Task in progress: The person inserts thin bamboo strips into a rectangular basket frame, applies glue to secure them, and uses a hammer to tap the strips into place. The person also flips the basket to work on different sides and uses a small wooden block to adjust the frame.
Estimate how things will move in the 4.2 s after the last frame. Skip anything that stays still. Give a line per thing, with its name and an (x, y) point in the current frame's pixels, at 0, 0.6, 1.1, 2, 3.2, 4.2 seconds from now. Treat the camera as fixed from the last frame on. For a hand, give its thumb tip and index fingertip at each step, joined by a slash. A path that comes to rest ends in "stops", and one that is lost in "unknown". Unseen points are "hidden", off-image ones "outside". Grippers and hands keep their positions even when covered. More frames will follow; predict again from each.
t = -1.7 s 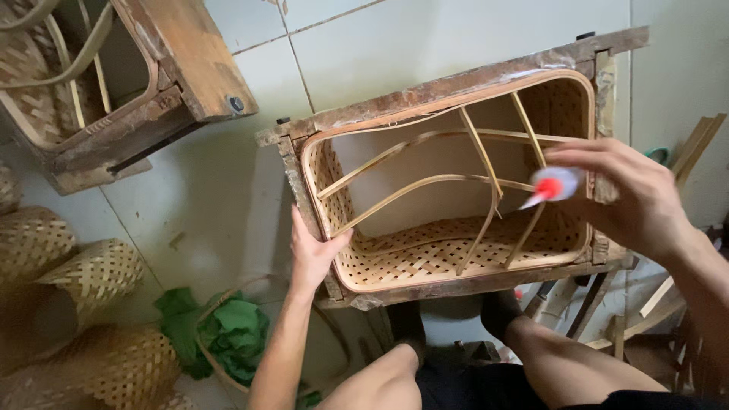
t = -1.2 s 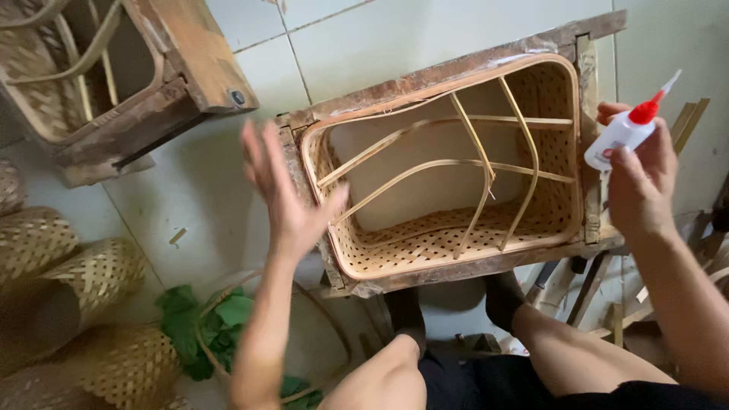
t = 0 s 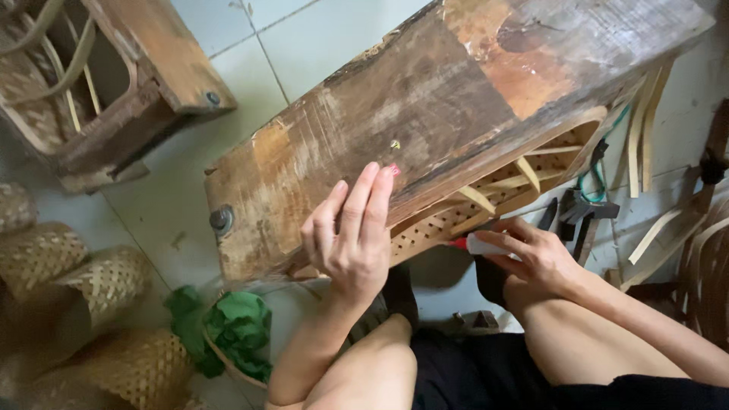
white glue bottle with red nozzle: (481, 244) (482, 247) (463, 246) hidden hidden hidden
left hand: (378, 190)/(382, 170) (381, 205)/(382, 181) stops
right hand: (494, 259)/(481, 235) (505, 269)/(479, 238) (498, 265)/(459, 242) (484, 256)/(451, 244) (464, 253)/(452, 245) (464, 252)/(453, 244)

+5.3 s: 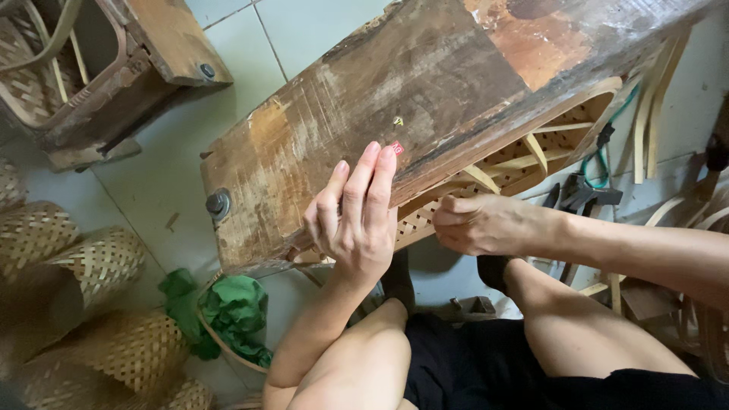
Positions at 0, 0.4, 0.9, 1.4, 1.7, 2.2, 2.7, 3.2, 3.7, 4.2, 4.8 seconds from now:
wooden mold with woven basket: (436, 125) (435, 123) (436, 125) (435, 125) (437, 126) (436, 125) (434, 118) (422, 97) (431, 113) (426, 125) (429, 123)
white glue bottle with red nozzle: hidden hidden hidden hidden hidden hidden (452, 236) (704, 101) (689, 115) outside outside
left hand: (376, 178)/(385, 149) (374, 178)/(385, 149) (379, 175)/(387, 151) (379, 178)/(387, 151) (380, 174)/(387, 151) (377, 177)/(386, 151) (375, 162)/(383, 140) (357, 75)/(354, 12) (374, 69)/(372, 23) (395, 182)/(391, 153) (425, 240)/(412, 219)
right hand: (460, 234)/(453, 222) (469, 234)/(450, 221) (466, 234)/(448, 221) (469, 235)/(447, 221) (471, 239)/(447, 225) (471, 238)/(450, 221) (491, 239)/(454, 222) (665, 119)/(694, 101) (665, 129)/(688, 121) outside (702, 89)/outside

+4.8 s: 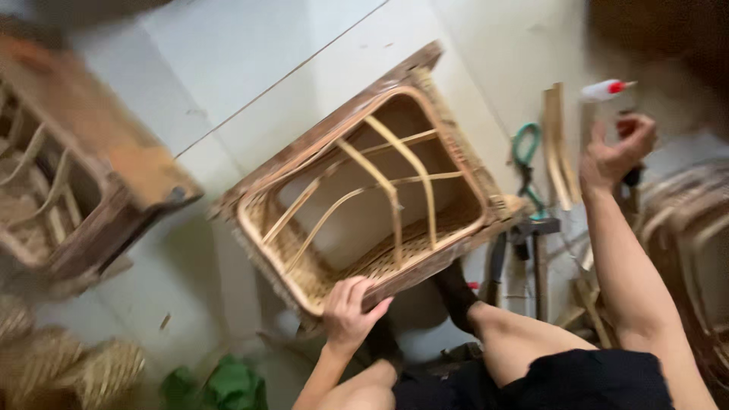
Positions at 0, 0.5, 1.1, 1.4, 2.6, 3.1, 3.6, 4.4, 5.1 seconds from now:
thin bamboo strip: (551, 148) (552, 144) (372, 214) (351, 210) (357, 214) (373, 214) (371, 211) (355, 212) (355, 212)
left hand: (387, 298)/(369, 282) (384, 294)/(366, 277) (309, 160)/(303, 150) (310, 156)/(304, 148) (307, 156)/(306, 146) (307, 154)/(305, 148) (307, 152)/(305, 148) (324, 144)/(321, 135) (285, 175)/(285, 165)
right hand: (591, 123)/(615, 114) (559, 108)/(563, 105) (337, 140)/(328, 130) (315, 159)/(316, 154) (319, 158)/(322, 156) (338, 163)/(341, 161) (337, 163)/(340, 158) (359, 149)/(365, 150) (443, 100)/(431, 91)

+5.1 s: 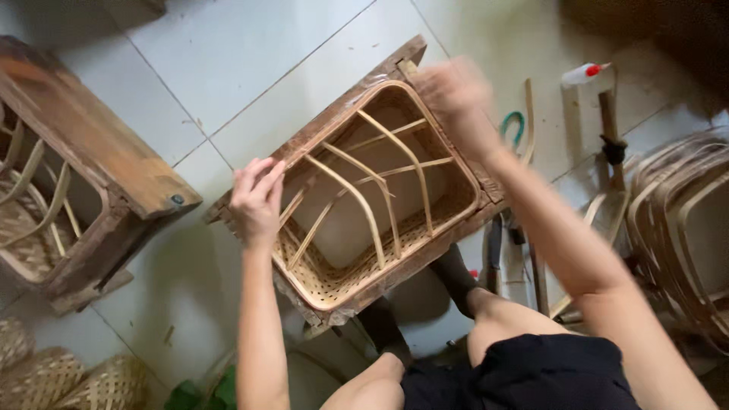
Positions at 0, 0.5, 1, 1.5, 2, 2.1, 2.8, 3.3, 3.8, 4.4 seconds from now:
wooden mold with woven basket: (359, 191) (366, 187) (358, 183) (361, 181) (362, 182) (361, 189) (358, 189) (365, 175) stops
thin bamboo strip: (530, 128) (538, 142) (339, 210) (341, 221) (343, 221) (341, 229) (333, 218) stops
hammer with wooden handle: (512, 275) (512, 275) (512, 275) hidden hidden hidden (545, 243) (494, 174) (282, 186) (324, 176)
left hand: (283, 173)/(283, 163) (270, 181)/(267, 175) (274, 171)/(272, 169) (275, 173)/(272, 166) (275, 175)/(273, 165) (273, 179)/(274, 169) (251, 226)/(219, 225) (262, 213)/(234, 203) (261, 212)/(239, 197) (267, 173)/(266, 154)
right hand: (431, 90)/(419, 82) (527, 84)/(535, 74) (307, 146)/(299, 143) (302, 181)/(304, 178) (307, 184)/(309, 178) (307, 191)/(304, 178) (521, 238)/(536, 228) (497, 174)/(492, 153) (316, 180)/(290, 152) (371, 176)/(344, 140)

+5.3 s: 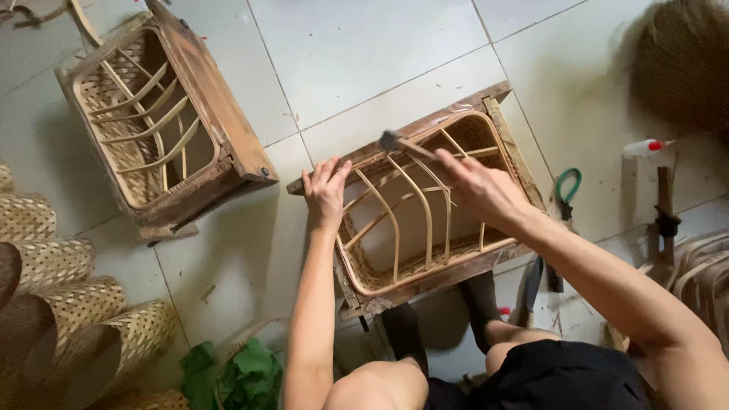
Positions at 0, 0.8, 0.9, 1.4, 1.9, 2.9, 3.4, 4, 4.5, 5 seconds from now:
wooden mold with woven basket: (421, 203) (423, 205) (424, 207) (425, 206) (430, 205) (431, 202) (433, 194) (437, 188) stops
hammer with wooden handle: (433, 159) (511, 141) (508, 141) (549, 169) (574, 218) (510, 300) (463, 292) (401, 276) (386, 266) (376, 226)
left hand: (342, 173)/(348, 161) (344, 175)/(347, 164) (343, 176)/(348, 164) (345, 173)/(349, 164) (347, 174)/(351, 164) (347, 177)/(353, 162) (351, 171)/(351, 159) (337, 281)/(340, 273) (374, 286)/(357, 269) (366, 272)/(355, 263)
right hand: (459, 185)/(443, 152) (516, 162)/(514, 129) (519, 162)/(518, 129) (552, 199)/(558, 168) (582, 250)/(588, 219) (540, 318)/(523, 281) (500, 311)/(470, 277) (429, 287)/(397, 260) (418, 276)/(383, 248) (399, 236)/(375, 210)

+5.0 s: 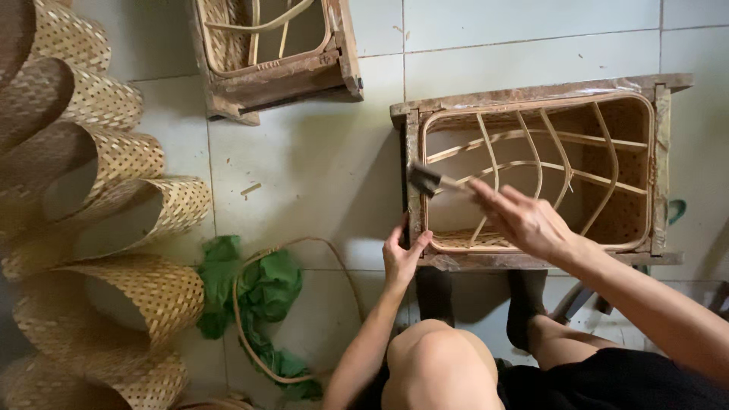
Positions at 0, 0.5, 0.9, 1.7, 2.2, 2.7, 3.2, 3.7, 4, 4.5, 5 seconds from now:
wooden mold with woven basket: (538, 173) (535, 175) (535, 175) (535, 175) (533, 173) (535, 175) (526, 172) (523, 179) (519, 178) (504, 188) (496, 199)
hammer with wooden handle: (469, 192) (463, 151) (460, 151) (467, 137) (466, 216) (507, 257) (560, 257) (548, 134) (539, 138) outside (699, 216)
left hand: (428, 233)/(413, 220) outside unknown
right hand: (489, 211)/(477, 175) (476, 173)/(470, 140) (473, 173)/(468, 141) (480, 160)/(478, 124) (488, 230)/(475, 196) (534, 279)/(519, 243) (570, 284)/(570, 247) (556, 169)/(560, 128) (558, 162)/(557, 133) (710, 215)/outside (615, 185)/(613, 172)

